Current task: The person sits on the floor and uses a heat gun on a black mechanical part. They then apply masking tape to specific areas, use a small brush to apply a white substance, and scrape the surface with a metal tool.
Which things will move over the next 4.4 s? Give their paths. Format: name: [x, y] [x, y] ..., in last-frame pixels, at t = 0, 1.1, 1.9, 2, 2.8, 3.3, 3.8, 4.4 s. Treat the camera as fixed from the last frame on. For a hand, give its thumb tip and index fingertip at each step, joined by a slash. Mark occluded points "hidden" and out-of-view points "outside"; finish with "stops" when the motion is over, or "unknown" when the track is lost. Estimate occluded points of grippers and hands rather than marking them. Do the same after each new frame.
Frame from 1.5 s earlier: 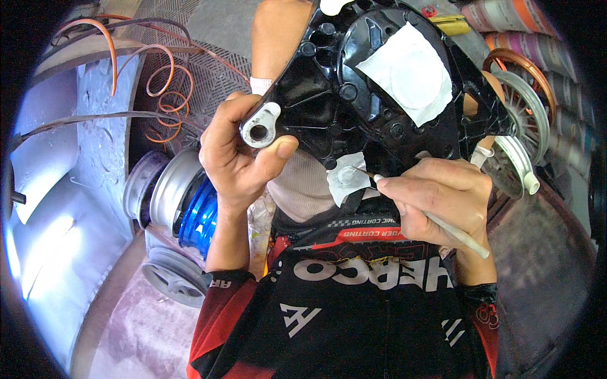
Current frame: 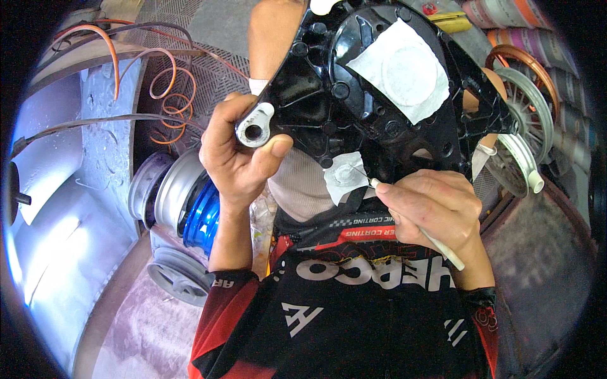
white-handled craft knife: [414, 223] [418, 229] [420, 216] [419, 215] [429, 200] [435, 188] [433, 197] [434, 184]
right hand: [389, 203]/[388, 186] [393, 217]/[393, 202] [395, 203]/[391, 197] [393, 202]/[392, 196] [406, 187]/[400, 184] [410, 181]/[404, 178] [406, 189]/[400, 186] [404, 182]/[393, 175]

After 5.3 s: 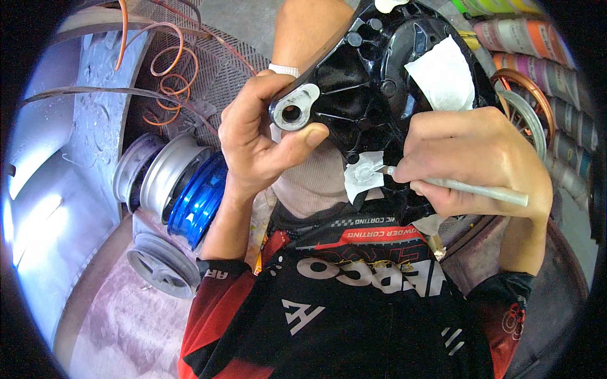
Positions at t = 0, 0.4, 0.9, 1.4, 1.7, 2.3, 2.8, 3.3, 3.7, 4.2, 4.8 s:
black metal mechanical plate: [403, 104] [395, 103] [406, 114] [425, 124] [426, 126] [433, 132] [433, 131] [424, 122] [414, 120] [405, 119] [407, 119]
white-handled craft knife: [451, 185] [451, 174] [487, 210] [520, 233] [513, 230] [501, 229] [489, 231] [444, 245] [414, 228] stops
small white masking tape piece: [363, 174] [363, 174] [363, 174] [361, 171] [368, 174] [372, 168] [389, 176] hidden hidden hidden hidden
left hand: [323, 130]/[290, 81] [324, 132]/[290, 81] [321, 167]/[272, 118] [322, 202]/[345, 187] [323, 197]/[344, 188] [342, 180]/[351, 174] [345, 175]/[351, 168] [246, 231]/[224, 196] [243, 208]/[271, 190] [264, 199]/[266, 185] [262, 189]/[266, 183]
right hand: [423, 188]/[411, 175] [425, 179]/[408, 171] [458, 211]/[453, 196] [522, 245]/[515, 219] [512, 241]/[508, 217] [500, 237]/[496, 214] [491, 243]/[480, 220] [432, 244]/[432, 224] [404, 220]/[404, 209] stops

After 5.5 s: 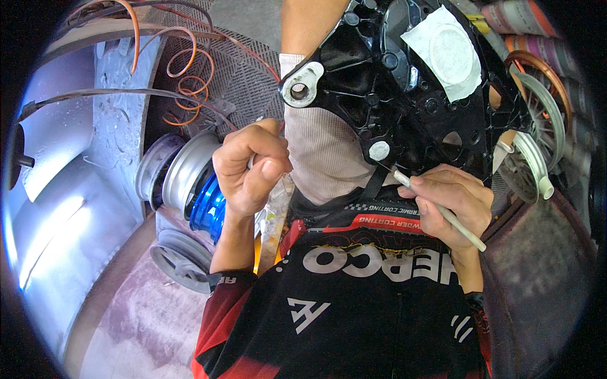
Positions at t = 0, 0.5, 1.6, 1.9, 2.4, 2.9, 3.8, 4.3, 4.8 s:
black metal mechanical plate: [417, 93] [418, 92] [422, 92] [419, 93] [417, 94] [407, 92] [424, 105] stops
white-handled craft knife: [432, 204] [432, 201] [437, 194] [439, 193] [440, 194] [458, 206] [467, 177] hidden hidden
left hand: [274, 164]/[279, 163] [275, 163]/[280, 165] [274, 166]/[277, 166] [274, 162]/[278, 165] [273, 147]/[282, 151] [188, 129]/[249, 145] [218, 109]/[216, 101] [218, 126]/[215, 122] [222, 134]/[219, 132]
right hand: [418, 196]/[414, 182] [418, 193]/[415, 179] [421, 186]/[423, 174] [422, 187]/[424, 176] [426, 182]/[426, 172] [448, 205]/[447, 185] [460, 183]/[460, 188] [434, 153]/[435, 155] [438, 68]/[442, 61]

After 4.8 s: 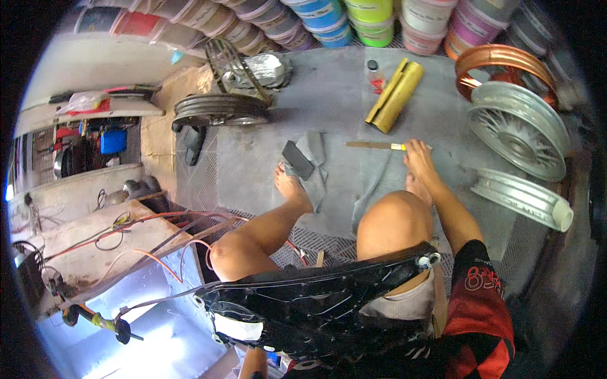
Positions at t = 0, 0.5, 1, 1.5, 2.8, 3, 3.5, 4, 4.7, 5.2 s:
curled yellow-backed sandpaper sheet: [395, 95] [393, 91] [401, 101] [400, 98] [404, 55] [472, 96] hidden hidden outside outside
curled yellow-backed sandpaper sheet: [395, 95] [395, 92] [402, 102] [400, 100] [389, 118] stops
left hand: [258, 302]/[256, 300] [257, 300]/[256, 299] [253, 293]/[253, 293] [249, 288]/[249, 290] [323, 85]/[293, 88] [387, 8]/[357, 40] [377, 259]/[338, 157] unknown
right hand: [408, 155]/[407, 145] [381, 123]/[381, 113] [393, 109]/[404, 96] [385, 120]/[396, 98] [426, 119]/[427, 97] [435, 155]/[441, 125] unknown

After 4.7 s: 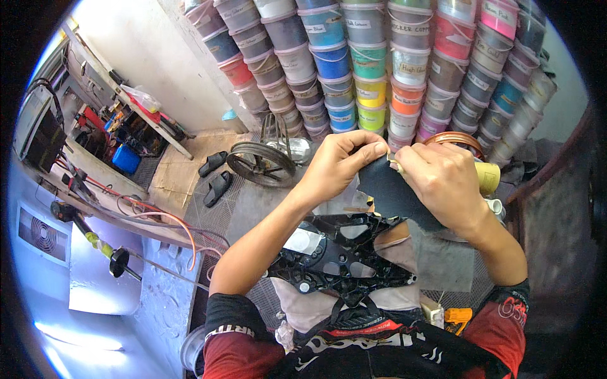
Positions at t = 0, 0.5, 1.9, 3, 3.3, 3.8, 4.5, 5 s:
curled yellow-backed sandpaper sheet: [417, 188] [426, 184] [364, 151] stops
small torn sandpaper piece: hidden [364, 154] [328, 221] [357, 275] [356, 286] [350, 285] [324, 281] [309, 235]
left hand: [382, 148]/[383, 150] [374, 149]/[372, 144] [333, 232]/[328, 203] [356, 286]/[342, 255] [350, 296]/[348, 277] [344, 300]/[344, 288] [329, 289]/[315, 267] [293, 268]/[263, 244]
right hand: [402, 167]/[411, 164] [398, 173]/[404, 167] [394, 154]/[400, 133] [362, 279]/[361, 271] [357, 288]/[360, 279] [351, 301]/[351, 282] [337, 286]/[327, 273] [316, 234]/[310, 227]

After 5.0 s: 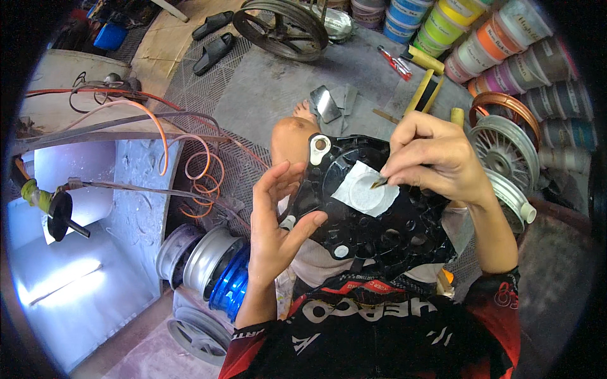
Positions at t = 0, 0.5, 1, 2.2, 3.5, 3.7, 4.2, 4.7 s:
small torn sandpaper piece: [380, 183] [386, 167] [369, 192] [381, 170] [384, 189] [378, 194] [386, 164] [383, 170]
left hand: [325, 215]/[282, 163] [318, 217]/[284, 166] [318, 218]/[287, 167] [315, 219]/[288, 171] stops
right hand: [392, 184]/[388, 169] [393, 173]/[389, 163] [377, 181]/[373, 169] [390, 179]/[387, 166] [395, 196]/[400, 182] [392, 191]/[396, 177] [397, 178]/[398, 162] [393, 180]/[393, 164]

